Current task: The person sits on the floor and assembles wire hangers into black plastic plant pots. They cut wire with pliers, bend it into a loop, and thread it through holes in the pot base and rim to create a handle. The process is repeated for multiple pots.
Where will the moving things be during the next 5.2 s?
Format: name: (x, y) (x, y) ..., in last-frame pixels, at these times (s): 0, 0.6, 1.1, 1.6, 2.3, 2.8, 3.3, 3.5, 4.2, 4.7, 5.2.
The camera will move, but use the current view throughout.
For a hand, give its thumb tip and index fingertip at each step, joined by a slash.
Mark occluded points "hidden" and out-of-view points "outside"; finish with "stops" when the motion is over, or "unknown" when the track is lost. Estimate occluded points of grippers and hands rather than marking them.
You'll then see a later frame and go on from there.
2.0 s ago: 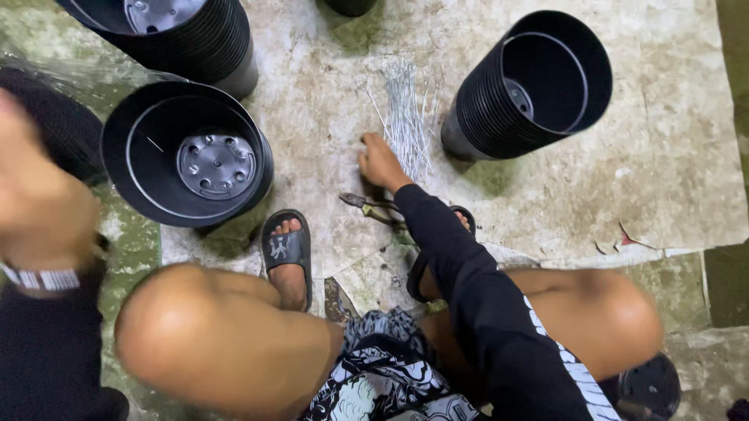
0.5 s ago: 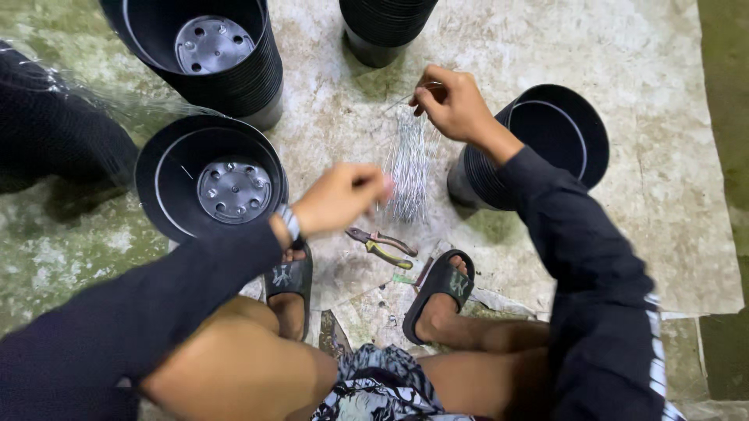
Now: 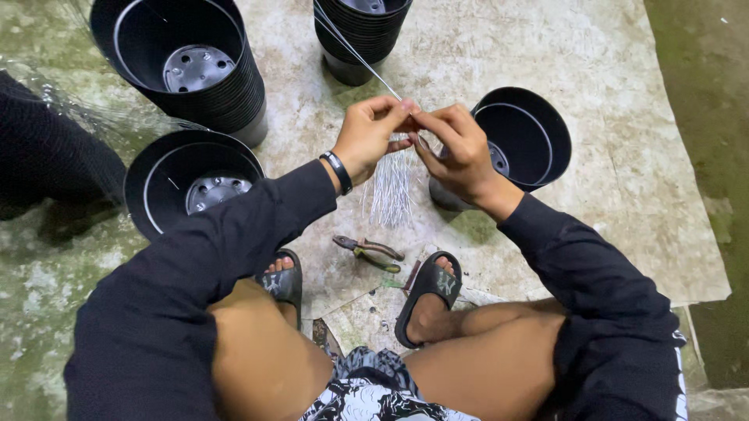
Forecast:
three-strand wire hanger: (374, 74) (364, 84) (361, 73) (358, 76) (337, 88) (324, 88) (317, 94) (314, 98) (322, 117) (324, 117) (312, 87)
left hand: (405, 103)/(410, 114) (391, 108)/(393, 108) (388, 104)/(392, 105) (360, 71)/(363, 80) (296, 36)/(300, 45) (263, 19)/(269, 27) (251, 20)/(257, 29) (248, 22)/(253, 30) (267, 27)/(269, 30) (264, 13)/(266, 15) (276, 8)/(277, 7)
right hand: (415, 138)/(416, 114) (401, 140)/(405, 134) (398, 135)/(401, 127) (384, 136)/(393, 133) (393, 165)/(400, 162) (409, 179)/(409, 180) (408, 187)/(413, 183) (412, 189)/(413, 185) (401, 216)/(404, 211) (400, 214)/(401, 208) (387, 242)/(374, 204)

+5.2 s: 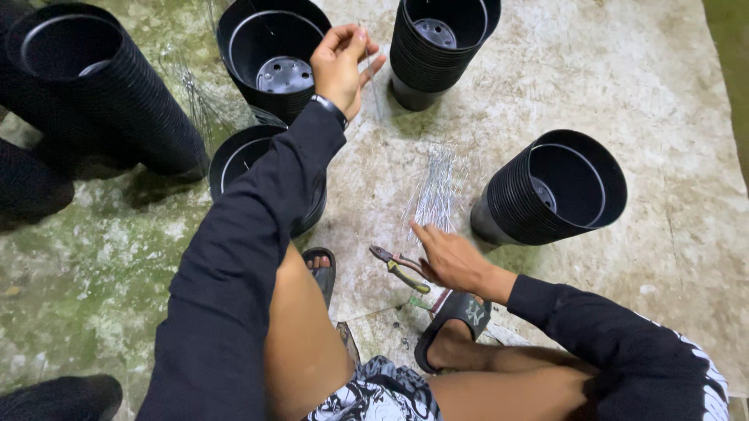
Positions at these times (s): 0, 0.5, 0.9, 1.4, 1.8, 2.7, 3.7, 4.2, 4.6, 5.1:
pliers with yellow-green and red handles: (397, 264) (397, 264) (397, 264) (397, 264) (397, 264) (391, 264) (385, 258) (382, 253) stops
three-strand wire hanger: (378, 105) (456, 150) (464, 165) (465, 169) (464, 184) (363, 250) (372, 250) stops
left hand: (361, 33)/(362, 33) (451, 144)/(451, 145) (462, 165)/(457, 166) (463, 170)/(458, 171) (462, 183)/(458, 186) (362, 242)/(363, 246) (368, 242)/(373, 245) (372, 242)/(374, 243) stops
right hand: (422, 261)/(416, 222) (472, 162)/(472, 139) (469, 166)/(473, 162) (470, 167)/(476, 167) (471, 178)/(472, 179) (395, 284)/(397, 259) (390, 278)/(380, 264) (388, 273)/(382, 262) (389, 274)/(385, 264) (381, 274)/(383, 268)

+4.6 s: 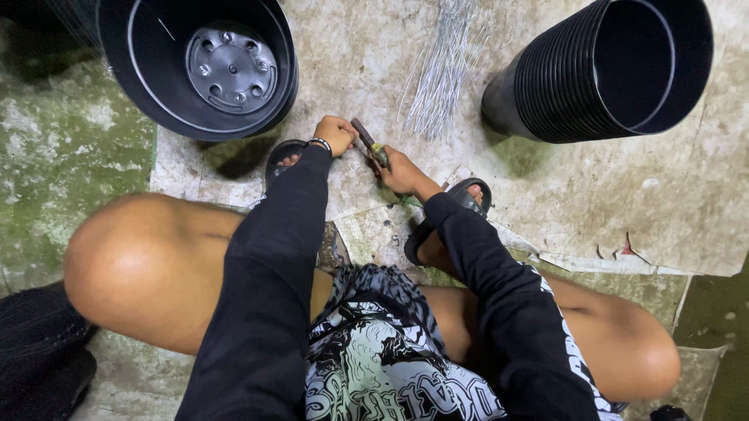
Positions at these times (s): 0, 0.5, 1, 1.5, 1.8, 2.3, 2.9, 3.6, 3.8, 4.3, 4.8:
pliers with yellow-green and red handles: (373, 147) (375, 147) (377, 147) (377, 148) (382, 152) (386, 147) (407, 172) stops
three-strand wire hanger: (359, 143) (363, 143) (364, 142) (364, 143) (366, 141) (366, 138) (396, 124) (472, 98) (486, 95) (472, 102) (411, 118)
left hand: (361, 130)/(363, 132) (365, 127)/(367, 130) (369, 128)/(368, 131) (364, 127)/(367, 131) (370, 130)/(371, 131) (371, 127)/(371, 129) (408, 111)/(405, 114) (470, 97)/(467, 98) (477, 98)/(476, 98) (467, 105)/(465, 103) (463, 104)/(460, 104)
right hand: (380, 167)/(377, 155) (372, 167)/(374, 159) (374, 165)/(376, 157) (376, 162)/(378, 150) (370, 171)/(372, 171) (383, 160)/(393, 150) (392, 135)/(396, 126) (481, 93)/(486, 91) (499, 90)/(506, 89) (494, 96)/(500, 93) (487, 112)/(492, 87)

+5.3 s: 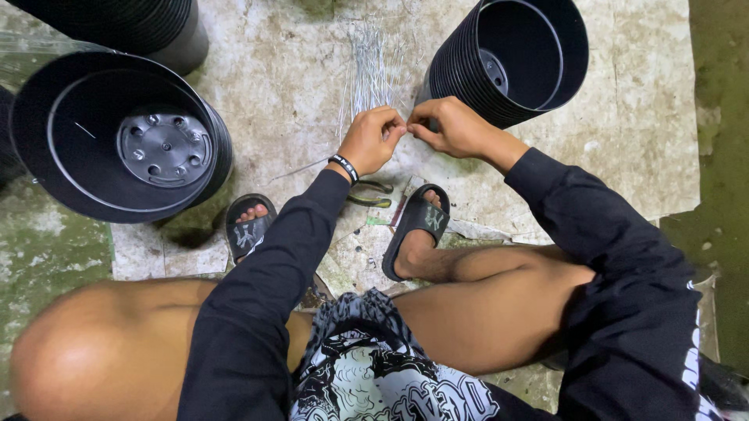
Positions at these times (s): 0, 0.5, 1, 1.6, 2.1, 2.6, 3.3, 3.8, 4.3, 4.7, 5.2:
three-strand wire hanger: (351, 149) (354, 153) (355, 154) (383, 139) (394, 117) (408, 1) (343, 103) (352, 97) (349, 107) (348, 111) (350, 113)
left hand: (403, 129)/(399, 129) (402, 131)/(399, 129) (402, 132)/(399, 131) (399, 127)/(396, 128) (393, 122)/(395, 124) (358, 39)/(352, 35) (328, 101)/(326, 95) (350, 86)/(347, 73) (347, 97)/(338, 94) (345, 103)/(332, 101) (347, 106)/(335, 106)
right hand: (412, 132)/(412, 127) (413, 131)/(417, 128) (412, 135)/(413, 128) (406, 130)/(416, 129) (401, 119)/(408, 117) unknown

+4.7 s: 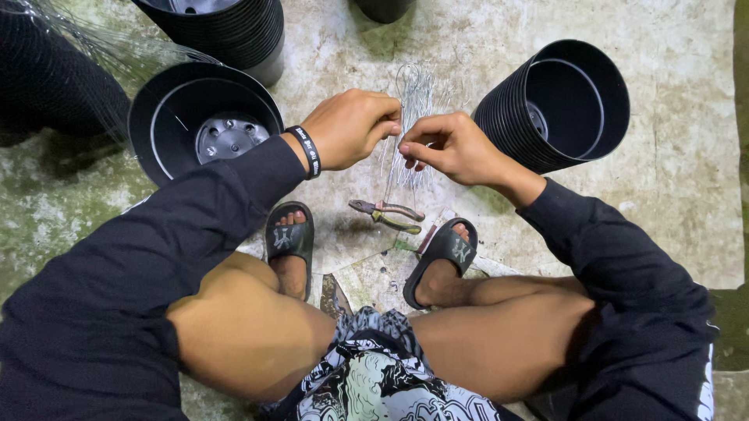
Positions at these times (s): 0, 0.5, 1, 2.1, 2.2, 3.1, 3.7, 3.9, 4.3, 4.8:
three-strand wire hanger: (398, 137) (400, 139) (396, 138) (398, 141) (398, 141) (401, 141) (372, 107) (353, 84) (336, 77) (325, 68)
left hand: (397, 129)/(386, 126) (398, 132)/(388, 131) (392, 138)/(386, 135) (398, 124)/(399, 119) (398, 125)/(399, 119) (402, 128)/(401, 129) (377, 70)/(374, 73) (341, 41)/(340, 47) (324, 37)/(323, 42) (308, 29)/(310, 36)
right hand: (404, 150)/(404, 154) (400, 153)/(402, 158) (406, 161)/(410, 166) (413, 151)/(414, 156) (414, 152)/(415, 157) (406, 155)/(406, 163) (415, 154)/(407, 156) (436, 178)/(427, 187) (453, 196)/(437, 178) (456, 169)/(455, 174)

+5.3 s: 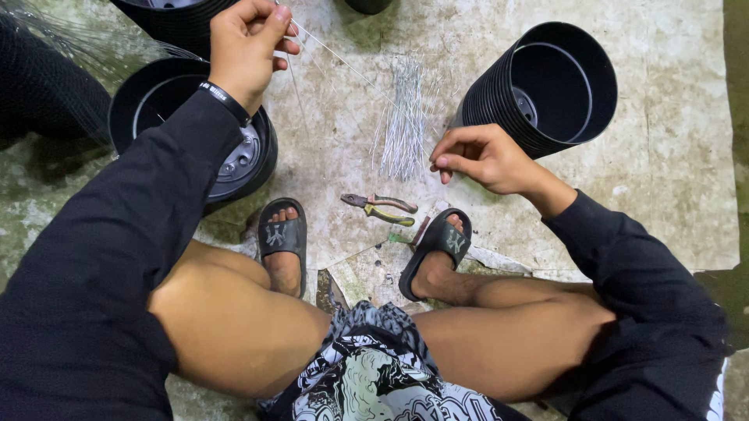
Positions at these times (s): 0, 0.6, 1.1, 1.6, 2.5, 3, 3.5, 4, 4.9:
three-strand wire hanger: (304, 53) (311, 62) (316, 56) (412, 106) (535, 72) (537, 82) (541, 76) (560, 71) (569, 56)
left hand: (284, 10)/(285, 18) (302, 19)/(298, 32) (309, 3)/(308, 20) (399, 91)/(401, 80) (386, 139)/(394, 144) (395, 157)/(401, 159) (384, 133)/(383, 137) (386, 150)/(389, 150) (376, 121)/(372, 123)
right hand: (440, 161)/(435, 161) (433, 177)/(440, 173) (450, 142)/(458, 134) (428, 119)/(422, 101) (567, 34)/(561, 48) (582, 37)/(578, 49) (589, 31)/(583, 47) (622, 19)/(613, 39) (616, 22)/(607, 31)

